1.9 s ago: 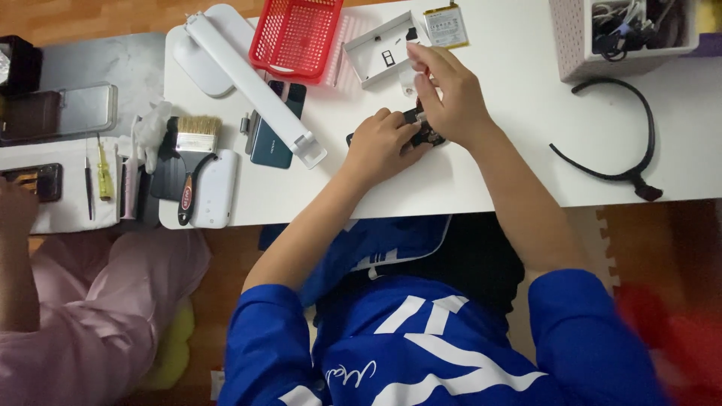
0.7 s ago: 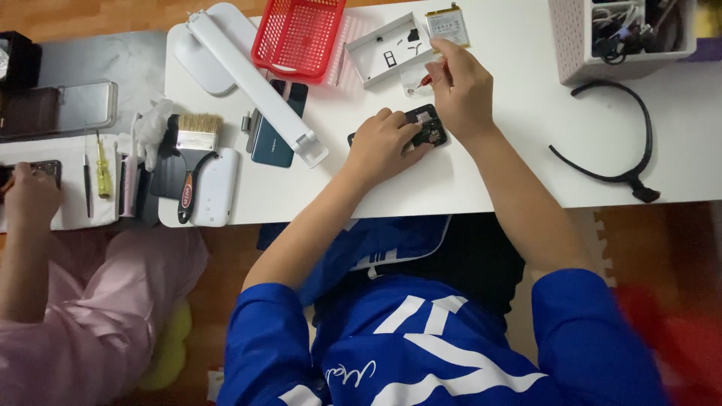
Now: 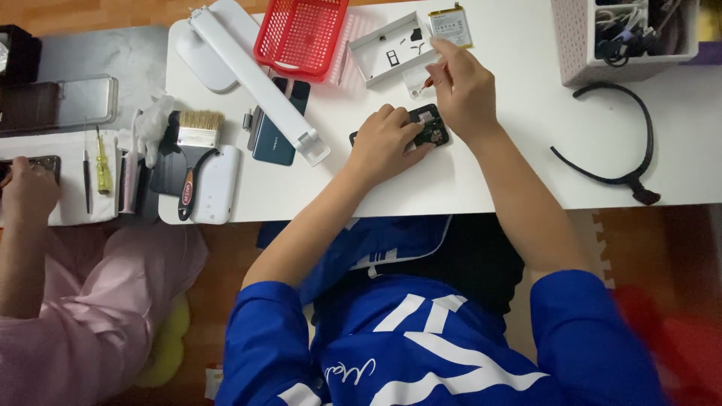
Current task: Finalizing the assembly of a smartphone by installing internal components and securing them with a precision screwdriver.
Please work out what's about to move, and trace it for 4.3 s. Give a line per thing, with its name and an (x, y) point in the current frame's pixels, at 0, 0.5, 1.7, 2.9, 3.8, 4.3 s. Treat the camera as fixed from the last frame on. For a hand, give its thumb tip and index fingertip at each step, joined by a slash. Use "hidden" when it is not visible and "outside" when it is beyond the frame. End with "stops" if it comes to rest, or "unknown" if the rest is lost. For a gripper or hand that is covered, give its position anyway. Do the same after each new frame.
red precision screwdriver: (433, 79) (449, 70) (451, 64) (446, 77) stops
left hand: (428, 145)/(418, 129) (427, 145)/(420, 128) (428, 146)/(420, 129) (413, 120)/(406, 105) (410, 115)/(406, 116) (410, 117)/(406, 116)
right hand: (430, 64)/(434, 43) (447, 48)/(460, 25) (453, 44)/(465, 33) (442, 56)/(456, 36) stops

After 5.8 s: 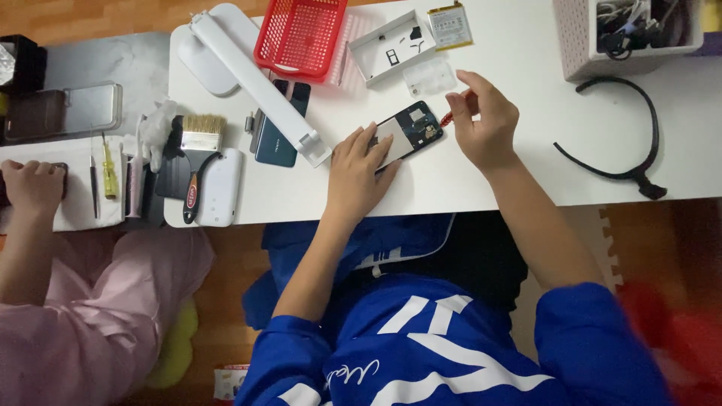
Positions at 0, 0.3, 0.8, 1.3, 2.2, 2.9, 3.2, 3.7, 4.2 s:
red precision screwdriver: (453, 112) (452, 109) (446, 111) (439, 114) (436, 111) (427, 107) (423, 106) (420, 110) (404, 103)
left hand: (396, 163)/(390, 137) (397, 164)/(390, 137) (398, 163)/(391, 137) (398, 163)/(390, 138) (399, 163)/(393, 137) (397, 130)/(399, 110) (404, 33)/(407, 20) (407, 41)/(406, 33) (402, 31)/(394, 32)
right hand: (448, 91)/(462, 73) (447, 89)/(461, 73) (439, 92)/(454, 74) (430, 96)/(442, 78) (419, 106)/(424, 83) (415, 111)/(417, 85) (422, 110)/(418, 77) (422, 112)/(414, 76) (421, 126)/(412, 114)

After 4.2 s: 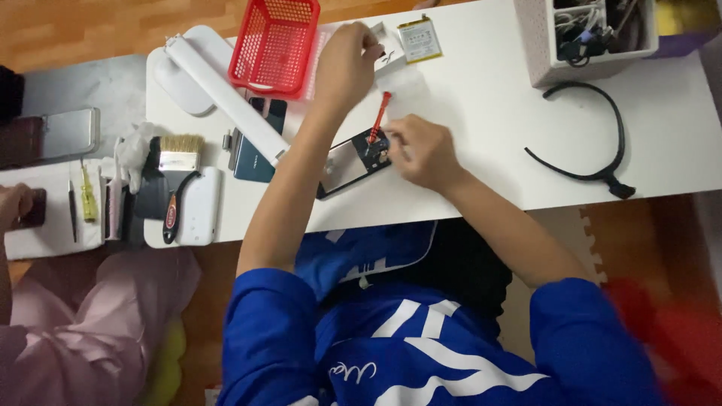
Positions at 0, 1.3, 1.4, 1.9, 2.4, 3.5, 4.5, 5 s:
red precision screwdriver: (379, 118) (425, 103) (424, 103) (426, 99) (433, 89) (415, 77) (419, 77) (445, 116)
small black phone component: (371, 44) (363, 155) (369, 154) hidden hidden hidden hidden hidden
left hand: (376, 49)/(368, 50) (383, 156)/(380, 155) (387, 158)/(384, 155) (386, 155)/(386, 152) (397, 184)/(392, 161) (399, 174)/(398, 159) stops
right hand: (397, 139)/(387, 128) (418, 103)/(421, 92) (416, 103)/(420, 92) (418, 98)/(422, 87) (424, 90)/(429, 77) (407, 75)/(418, 46) (414, 74)/(429, 45) (441, 116)/(461, 83)

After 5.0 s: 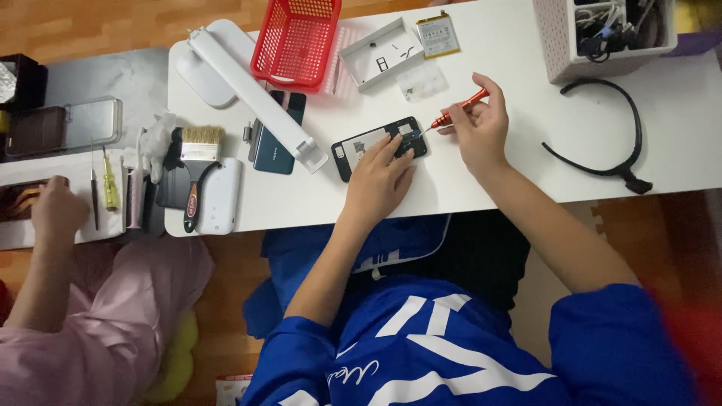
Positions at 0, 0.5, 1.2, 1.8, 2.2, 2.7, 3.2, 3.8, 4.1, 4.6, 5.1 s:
red precision screwdriver: (458, 109) (452, 113) (453, 113) (452, 113) (452, 112) (453, 110) (452, 110) (450, 113) (437, 121) (429, 112) (428, 114)
right hand: (454, 110)/(475, 76) (449, 113)/(467, 80) (449, 113)/(468, 80) (448, 114)/(466, 80) (448, 112)/(467, 79) (449, 111)/(467, 77) (448, 111)/(467, 77) (446, 112)/(462, 80) (435, 125)/(441, 88) (424, 117)/(418, 78) (410, 117)/(403, 96)

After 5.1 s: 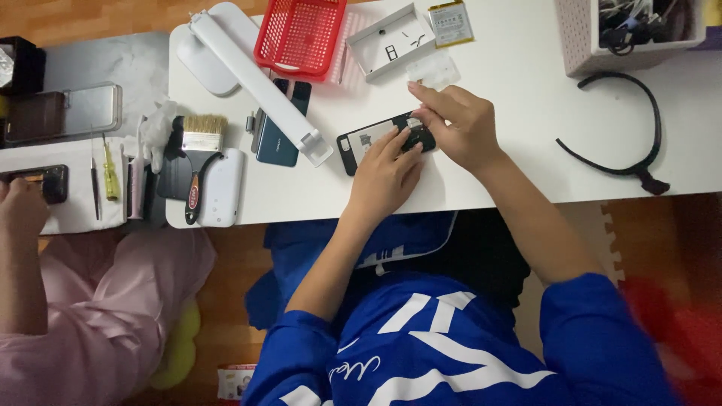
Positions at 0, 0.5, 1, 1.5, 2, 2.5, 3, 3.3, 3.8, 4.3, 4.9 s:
right hand: (417, 110)/(411, 87) (418, 109)/(424, 74) (430, 102)/(420, 77) (424, 107)/(418, 79) (417, 112)/(420, 81) (417, 114)/(418, 81) (425, 107)/(417, 79) (418, 116)/(421, 85) (416, 114)/(417, 90) (419, 113)/(413, 84) (419, 112)/(415, 83)

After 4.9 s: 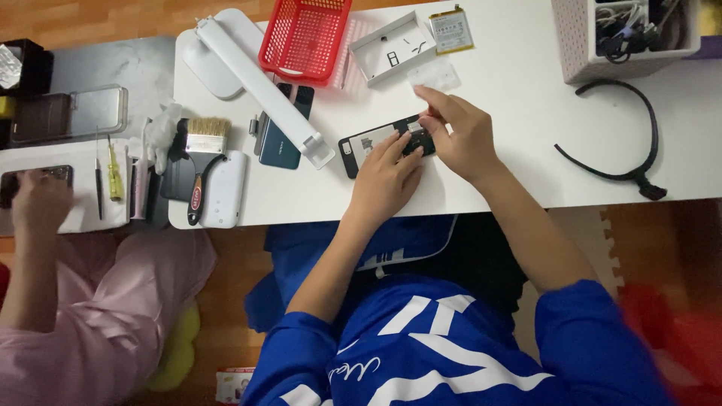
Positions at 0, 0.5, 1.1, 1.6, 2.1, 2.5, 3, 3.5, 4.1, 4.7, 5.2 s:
red precision screwdriver: (433, 113) (438, 113) (433, 110) (430, 111) (435, 115) (436, 114) (436, 113) hidden hidden (449, 116) (451, 118)
right hand: (421, 116)/(417, 87) (420, 112)/(419, 82) (422, 111)/(410, 79) (418, 118)/(413, 86) (416, 116)/(418, 83) (418, 115)/(420, 83) (421, 114)/(423, 81) (424, 116)/(415, 87) (429, 112)/(416, 89) (442, 103)/(457, 74) (443, 105)/(456, 79)

